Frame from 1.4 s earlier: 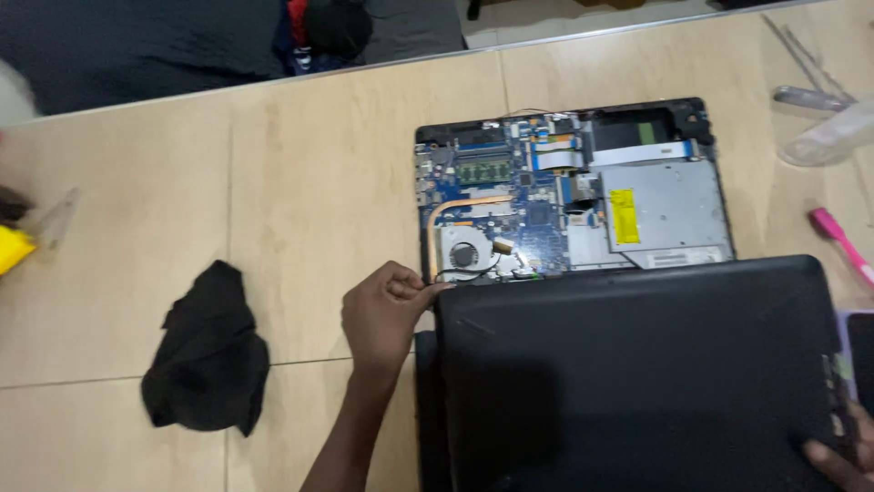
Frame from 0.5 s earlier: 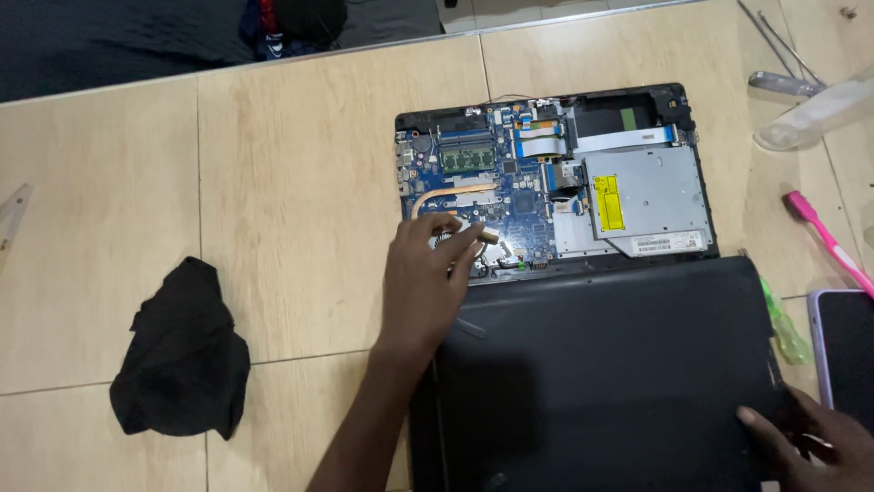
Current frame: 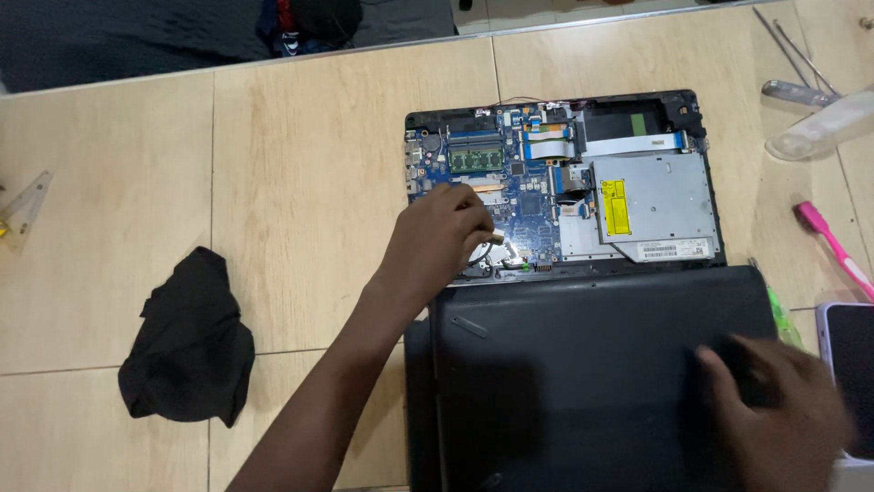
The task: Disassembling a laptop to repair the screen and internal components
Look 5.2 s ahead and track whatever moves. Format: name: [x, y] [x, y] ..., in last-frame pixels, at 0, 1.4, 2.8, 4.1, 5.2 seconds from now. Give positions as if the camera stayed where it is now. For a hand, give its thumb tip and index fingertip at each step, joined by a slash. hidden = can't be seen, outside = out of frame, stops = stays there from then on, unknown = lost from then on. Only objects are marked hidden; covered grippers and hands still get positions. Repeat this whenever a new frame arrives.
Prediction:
thin red and black laptop wire: [519, 98] [519, 98] [519, 98] [531, 88] [544, 89]
left hand: [491, 233]/[486, 230] [480, 221]/[485, 227] [492, 237]/[499, 225] [498, 91]/[501, 79] [506, 102]/[522, 99]
right hand: [709, 353]/[739, 334] [503, 238]/[502, 230] [508, 239]/[510, 228] [570, 99]/[569, 84] [553, 102]/[566, 97]

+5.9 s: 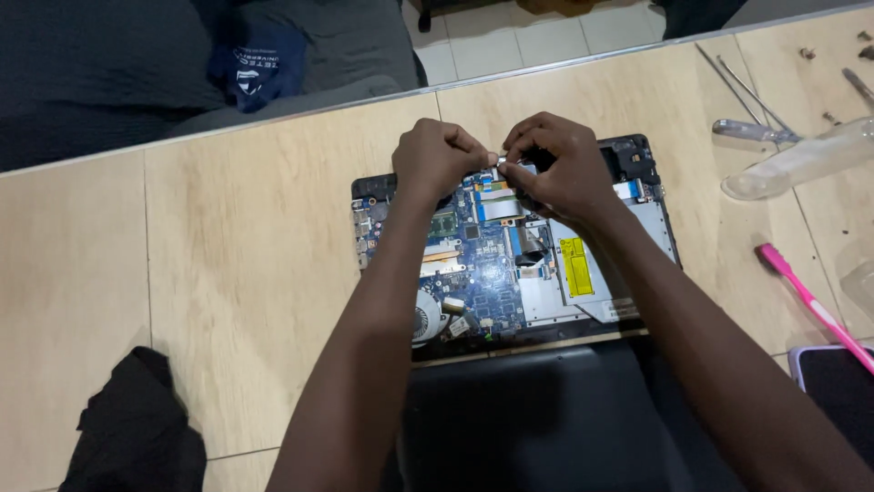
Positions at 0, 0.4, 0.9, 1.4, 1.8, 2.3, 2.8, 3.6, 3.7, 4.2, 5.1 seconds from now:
left hand: [487, 162]/[485, 154] [480, 164]/[480, 151] [482, 164]/[481, 153] [491, 159]/[481, 152] [492, 160]/[487, 163] [474, 176]/[477, 172] [466, 253]/[456, 230] [586, 327]/[550, 222] [588, 328]/[558, 227] [577, 325]/[558, 226] [544, 345]/[529, 265]
right hand: [500, 166]/[508, 160] [500, 166]/[510, 161] [500, 164]/[511, 160] [524, 154]/[516, 143] [561, 126]/[539, 129] [657, 312]/[653, 306] [733, 455]/[730, 440] [665, 294]/[678, 274] [667, 294]/[678, 274] [667, 295]/[675, 274] [654, 295]/[665, 280]

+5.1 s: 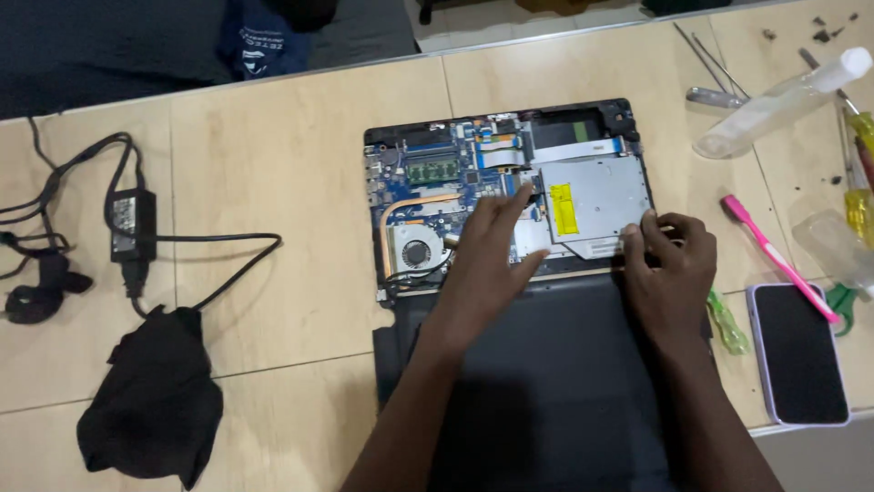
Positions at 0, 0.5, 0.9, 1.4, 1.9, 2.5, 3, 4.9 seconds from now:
black laptop charger with cord and plug: [132, 225] [132, 225] [132, 225] [132, 225] [132, 225] [142, 224] outside hidden
left hand: [537, 256]/[526, 184] [256, 407]/[278, 408] [206, 356]/[223, 382] [178, 402]/[176, 421] [49, 422]/[80, 407] [58, 296]/outside outside unknown
right hand: [633, 224]/[643, 212] [639, 242]/[637, 232] [582, 259]/[587, 267] [582, 260]/[585, 267] [569, 265]/[572, 267] [570, 262]/[573, 267] [298, 273]/[308, 275] unknown

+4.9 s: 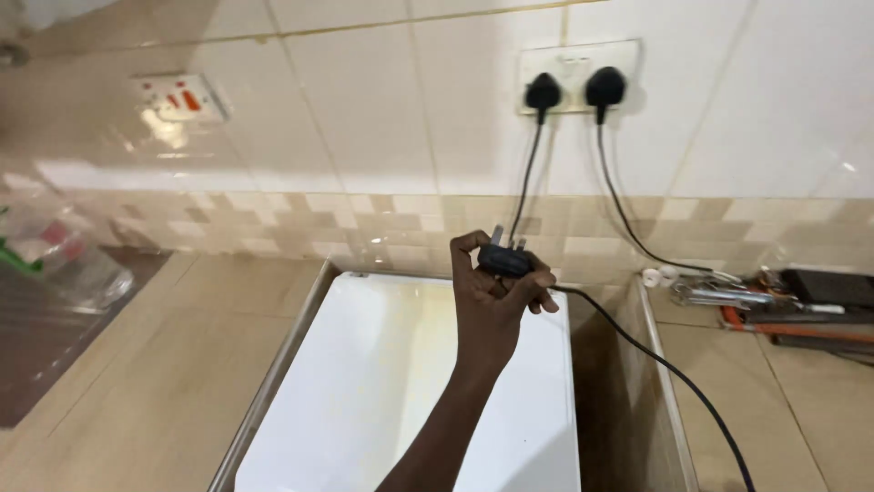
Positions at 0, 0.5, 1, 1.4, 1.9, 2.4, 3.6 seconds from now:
black laptop charger with cord and plug: [505, 260] [579, 240] [558, 177] [569, 183] [571, 175] [556, 172] [548, 112]
left hand: [550, 273]/[495, 239] [585, 252]/[570, 220] [526, 74]/[522, 57] [559, 64]/[544, 49] [568, 58]/[559, 50] [565, 58]/[563, 43] [552, 57]/[555, 46]

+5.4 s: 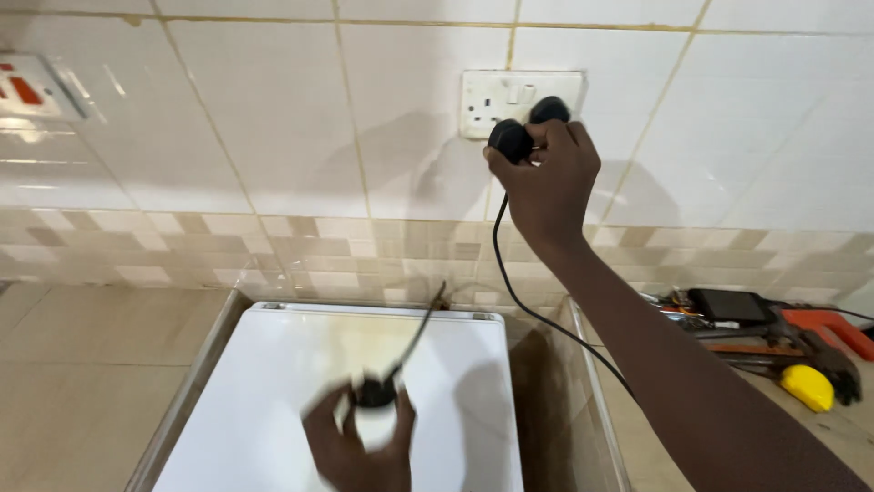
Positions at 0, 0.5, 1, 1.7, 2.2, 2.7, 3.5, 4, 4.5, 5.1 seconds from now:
black laptop charger with cord and plug: [509, 139] [495, 121] [486, 116] [500, 114] [500, 114] outside outside outside outside outside
black appliance plug with cord: [374, 394] hidden hidden [428, 460] hidden hidden hidden hidden hidden hidden
right hand: [492, 151]/[525, 139] [484, 127]/[520, 122] [468, 121]/[497, 120] [513, 217]/[517, 192] outside outside outside outside outside outside

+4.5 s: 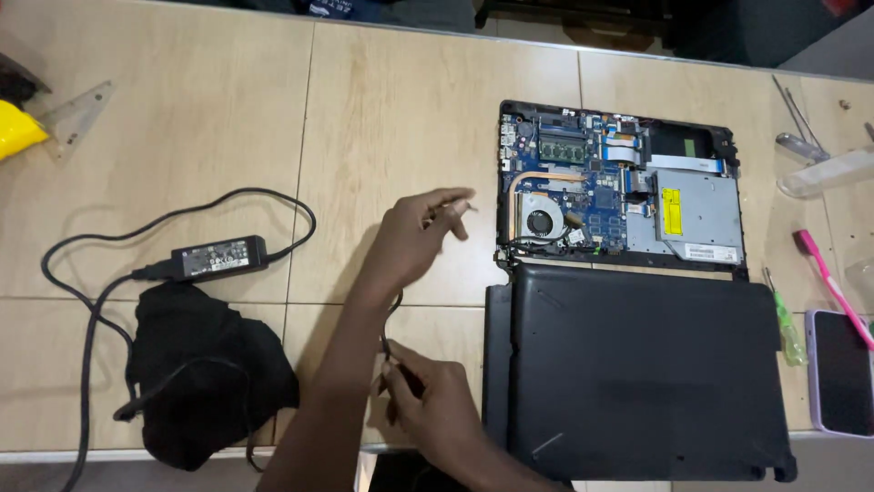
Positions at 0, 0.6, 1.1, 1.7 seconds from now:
left hand: [464, 202]/[476, 193] [480, 257]/[474, 246] [483, 254]/[479, 243] [502, 252]/[491, 242]
right hand: [386, 365]/[376, 337] [498, 260]/[492, 238] [500, 259]/[498, 243] [503, 255]/[507, 242]

